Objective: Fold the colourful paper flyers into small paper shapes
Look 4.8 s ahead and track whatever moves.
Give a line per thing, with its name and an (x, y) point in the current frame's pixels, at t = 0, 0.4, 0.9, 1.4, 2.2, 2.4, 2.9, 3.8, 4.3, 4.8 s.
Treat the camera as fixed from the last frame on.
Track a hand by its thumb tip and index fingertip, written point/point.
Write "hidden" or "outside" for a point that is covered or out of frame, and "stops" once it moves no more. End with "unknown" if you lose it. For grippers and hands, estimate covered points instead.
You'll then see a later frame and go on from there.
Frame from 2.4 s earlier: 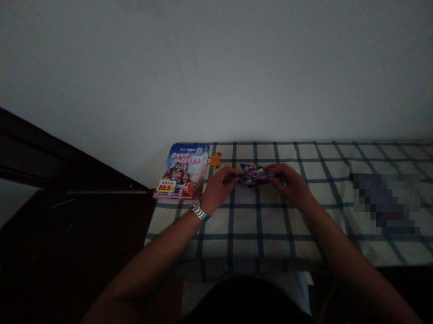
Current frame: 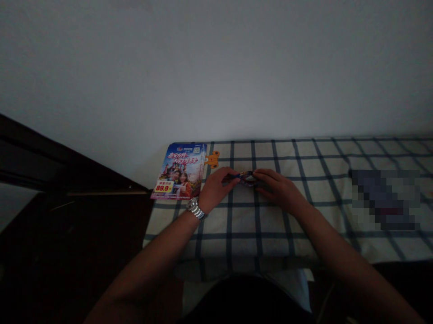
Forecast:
small folded paper boat: (247, 178) (248, 183) (248, 183) (249, 183) (263, 179) (290, 160) (321, 147) (323, 142) (326, 148) (326, 148)
left hand: (239, 180)/(238, 176) (239, 178)/(236, 176) (247, 193)/(245, 175) (247, 193)/(244, 175) (247, 192)/(242, 164) (242, 186)/(241, 168) (241, 188)/(243, 174) (241, 189)/(243, 175) stops
right hand: (259, 189)/(252, 174) (257, 191)/(253, 172) (257, 193)/(253, 173) (256, 192)/(254, 177) (279, 185)/(278, 180) (302, 170)/(303, 168) (327, 155)/(331, 153) (311, 156)/(312, 151) (263, 175)/(259, 173) (260, 178)/(257, 175)

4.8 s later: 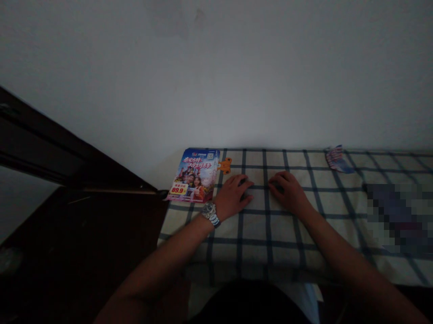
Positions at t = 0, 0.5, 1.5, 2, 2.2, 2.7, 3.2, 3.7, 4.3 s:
colourful paper flyer: (195, 175) (195, 175) (195, 176) (196, 176) (198, 174) (248, 178) stops
left hand: (252, 197)/(254, 185) (207, 196)/(213, 187) (193, 202)/(196, 192) (192, 188)/(196, 185) (204, 186)/(204, 185) (256, 193)/(255, 190) (264, 204)/(267, 199) (258, 212)/(262, 195) (253, 206)/(256, 192)
right hand: (271, 186)/(268, 183) (271, 185)/(269, 183) (272, 185)/(270, 184) (272, 184)/(271, 183) (274, 183)/(272, 182) (281, 179)/(279, 178) (274, 188)/(267, 181) (270, 193)/(264, 185) (271, 193)/(265, 186)

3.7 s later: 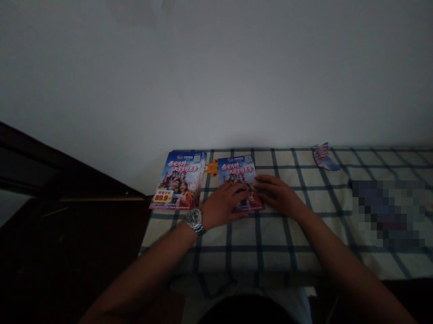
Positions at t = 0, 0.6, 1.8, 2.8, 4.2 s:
colourful paper flyer: (239, 184) (239, 182) (241, 182) (247, 190) (249, 197)
left hand: (248, 216)/(252, 198) (243, 210)/(246, 195) (239, 199)/(244, 194) (240, 196)/(245, 186) (240, 196)/(244, 183)
right hand: (260, 195)/(254, 187) (261, 195)/(254, 188) (265, 195)/(261, 193) stops

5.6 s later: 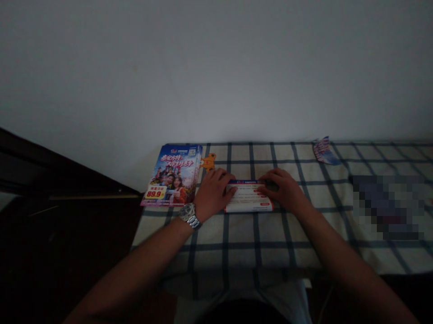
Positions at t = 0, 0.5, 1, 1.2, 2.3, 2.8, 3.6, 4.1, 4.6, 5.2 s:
left hand: (235, 188)/(235, 180) (233, 188)/(234, 181) (234, 187)/(234, 181) (234, 187)/(234, 181) (234, 186)/(234, 181) (234, 186)/(234, 181) (236, 186)/(239, 184) (238, 187)/(237, 187) (247, 198)/(241, 189) (247, 201)/(248, 191)

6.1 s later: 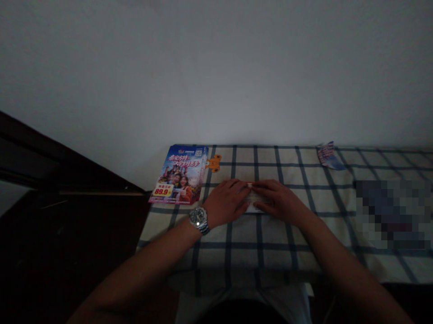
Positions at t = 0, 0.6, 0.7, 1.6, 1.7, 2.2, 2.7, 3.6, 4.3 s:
left hand: (249, 203)/(253, 191) (249, 204)/(252, 192) (249, 204)/(251, 192) (249, 205)/(251, 190) (249, 205)/(252, 190) (249, 212)/(252, 189) stops
right hand: (257, 204)/(249, 189) (255, 207)/(249, 188) (255, 208)/(249, 187) (255, 209)/(250, 187) (255, 209)/(250, 187) (253, 210)/(249, 187) (254, 211)/(249, 188) (255, 211)/(251, 187) (260, 213)/(255, 188)

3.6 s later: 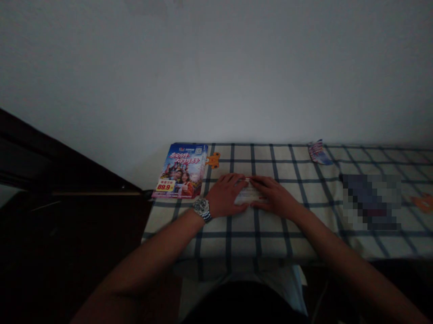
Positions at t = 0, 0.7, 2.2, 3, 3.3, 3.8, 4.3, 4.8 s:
left hand: (248, 205)/(249, 185) (247, 205)/(249, 185) (247, 205)/(249, 185) (247, 205)/(249, 186) (248, 204)/(249, 185) (245, 204)/(249, 185) (242, 206)/(249, 185) (238, 206)/(251, 186)
right hand: (253, 204)/(248, 182) (257, 205)/(253, 183) (266, 205)/(257, 185) (259, 200)/(254, 182) (255, 204)/(251, 182) stops

